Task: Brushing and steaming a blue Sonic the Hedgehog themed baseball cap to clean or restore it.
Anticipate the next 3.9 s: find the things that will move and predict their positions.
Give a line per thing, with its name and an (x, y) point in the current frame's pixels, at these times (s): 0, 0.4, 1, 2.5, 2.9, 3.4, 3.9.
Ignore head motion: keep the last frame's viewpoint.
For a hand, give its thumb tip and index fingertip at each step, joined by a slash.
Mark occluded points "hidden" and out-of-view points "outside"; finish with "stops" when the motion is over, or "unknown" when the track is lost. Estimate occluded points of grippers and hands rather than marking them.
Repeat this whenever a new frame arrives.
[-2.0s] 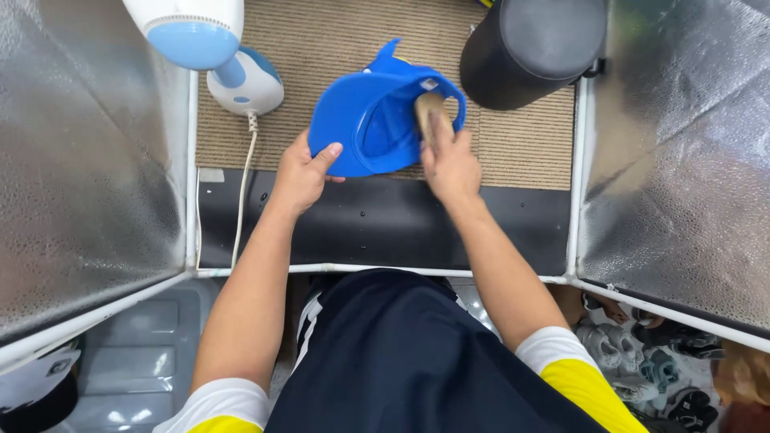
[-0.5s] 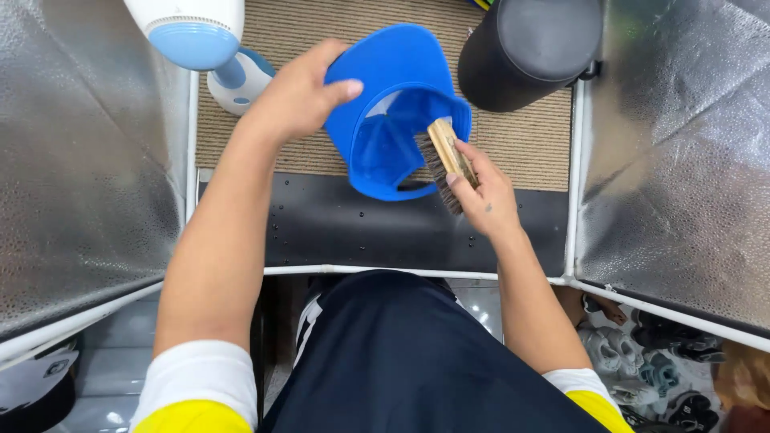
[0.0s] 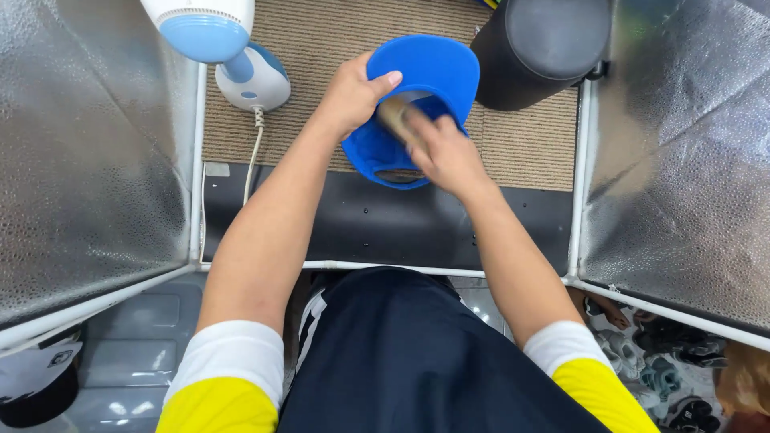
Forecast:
wooden bristle brush: (404, 124) (396, 157) (396, 169) (407, 168) (434, 138) (409, 175) (416, 138)
left hand: (398, 74)/(400, 61) (400, 61)/(399, 48) (401, 65)/(398, 48) (435, 56)/(426, 30) (429, 66)/(414, 73) (432, 55)/(422, 51) (430, 53)/(429, 49)
right hand: (410, 148)/(408, 112) (404, 186)/(389, 138) (407, 190)/(396, 157) (413, 186)/(408, 159) (436, 167)/(444, 132) (416, 203)/(417, 157) (420, 166)/(421, 127)

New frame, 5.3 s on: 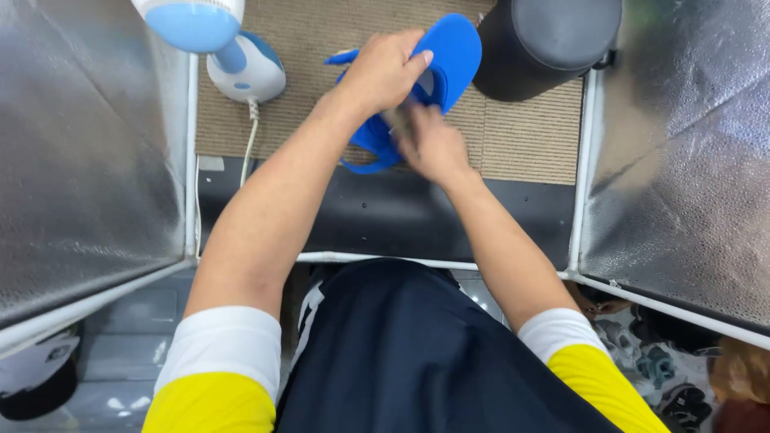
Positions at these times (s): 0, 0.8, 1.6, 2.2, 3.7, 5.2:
wooden bristle brush: (402, 124) (429, 129) (376, 146) (421, 92) (389, 154) (394, 171)
left hand: (428, 54)/(416, 62) (426, 40)/(413, 54) (427, 30)/(424, 36) (430, 31)/(427, 34) (405, 37)/(408, 29) (394, 49)/(396, 47)
right hand: (396, 133)/(408, 104) (425, 156)/(434, 117) (393, 153)/(385, 115) (406, 105)/(423, 65) (393, 175)/(381, 145) (404, 193)/(386, 157)

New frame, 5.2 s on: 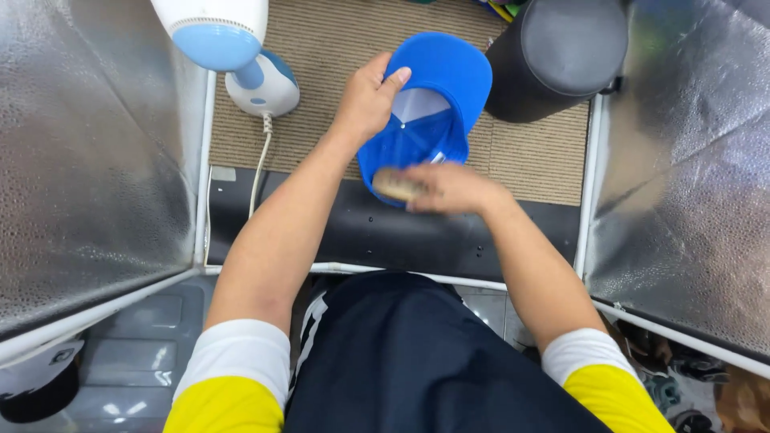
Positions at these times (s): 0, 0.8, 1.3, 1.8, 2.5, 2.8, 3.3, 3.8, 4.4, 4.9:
blue Sonic baseball cap: (423, 115) (426, 111) (441, 102) (441, 103) (417, 100) (404, 76) (411, 112) (409, 112) (404, 122) (399, 131)
wooden bristle brush: (402, 186) (398, 182) (439, 139) (434, 137) (431, 114) (433, 157) (447, 150) (436, 114) (409, 163) (444, 135)
left hand: (406, 71)/(408, 69) (407, 68)/(406, 72) (451, 73)/(440, 72) (454, 68)/(443, 71) (396, 65)/(396, 61) (351, 54)/(346, 49) (358, 140)/(355, 126) (371, 150)/(365, 135) (360, 166)/(358, 154) (346, 156)/(337, 135)
right hand: (411, 209)/(394, 172) (403, 204)/(401, 174) (432, 149)/(449, 120) (432, 155)/(437, 113) (427, 138)/(442, 99) (432, 178)/(439, 133) (443, 162)/(460, 129) (429, 140)/(440, 106) (409, 184)/(406, 156) (440, 162)/(451, 128)

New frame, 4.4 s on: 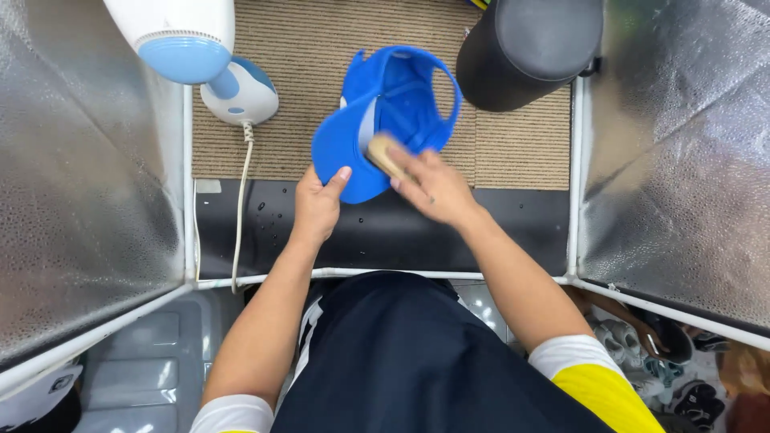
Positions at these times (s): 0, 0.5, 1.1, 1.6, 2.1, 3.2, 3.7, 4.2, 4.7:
blue Sonic baseball cap: (385, 120) (380, 130) (395, 108) (407, 114) (402, 121) (397, 103) (405, 101) (402, 107) (399, 117)
wooden bristle brush: (393, 161) (424, 137) (374, 160) (362, 143) (399, 145) (482, 128) (420, 160) (473, 143) (407, 129)
left hand: (344, 168)/(341, 156) (328, 159)/(319, 138) (368, 168)/(364, 154) (370, 170)/(371, 162) (367, 174)/(367, 167) (367, 158)/(374, 153) (369, 157)/(378, 154) (363, 159)/(372, 155) (358, 167)/(366, 162)
right hand: (395, 182)/(391, 154) (424, 158)/(432, 122) (378, 154)/(380, 136) (371, 150)/(375, 127) (405, 154)/(411, 131) (474, 132)/(497, 95) (412, 172)/(414, 143) (452, 156)/(468, 123) (405, 139)/(396, 115)

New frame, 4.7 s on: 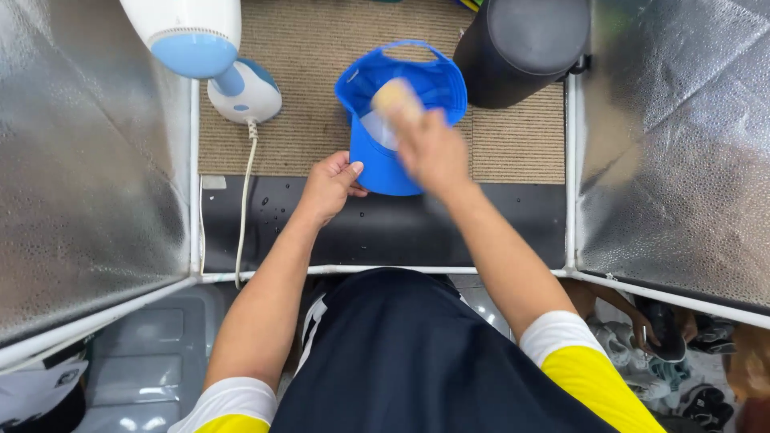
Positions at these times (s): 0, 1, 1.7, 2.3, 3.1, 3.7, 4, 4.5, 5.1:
blue Sonic baseball cap: (397, 115) (385, 112) (365, 95) (391, 155) (528, 82) (418, 144) (436, 124) (414, 109) (406, 105)
wooden bristle brush: (401, 111) (404, 138) (519, 155) (540, 131) stops
black cylindrical hat form: (523, 46) (523, 46) (523, 46) (523, 46) (534, 13) (413, 68) (421, 58) (400, 29) (400, 29)
left hand: (358, 164)/(365, 160) (346, 143)/(344, 132) (330, 109)/(328, 106) (412, 238)/(405, 222) (512, 8)/(477, 9) (376, 94)/(352, 84) (382, 74)/(378, 54) (373, 41)/(365, 55) (355, 28)/(343, 56)
right hand: (402, 135)/(393, 112) (403, 168)/(407, 133) (532, 154)/(530, 147) (427, 107)/(431, 89) (597, 5)/(588, 14) (462, 65)/(455, 68) (475, 26)/(471, 29) (441, 13)/(442, 25) (425, 5)/(430, 19)

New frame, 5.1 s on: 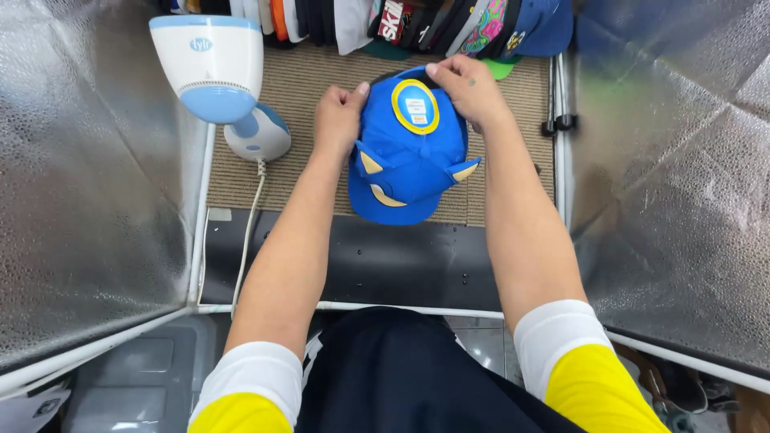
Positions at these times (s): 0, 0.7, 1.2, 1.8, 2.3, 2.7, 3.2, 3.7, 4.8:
left hand: (366, 81)/(354, 103) (399, 88)/(390, 87) (399, 73)/(381, 71) (400, 75)/(396, 76) (395, 71)/(388, 72) (387, 64)/(382, 76) (354, 192)/(359, 192) (355, 195)/(358, 200) (367, 120)/(358, 102)
right hand: (429, 64)/(433, 75) (437, 83)/(435, 89) (424, 75)/(420, 85) (432, 76)/(428, 87) (422, 75)/(418, 81) (418, 78)/(418, 79) (420, 84)/(420, 93) (466, 116)/(453, 116) (457, 110)/(450, 100)

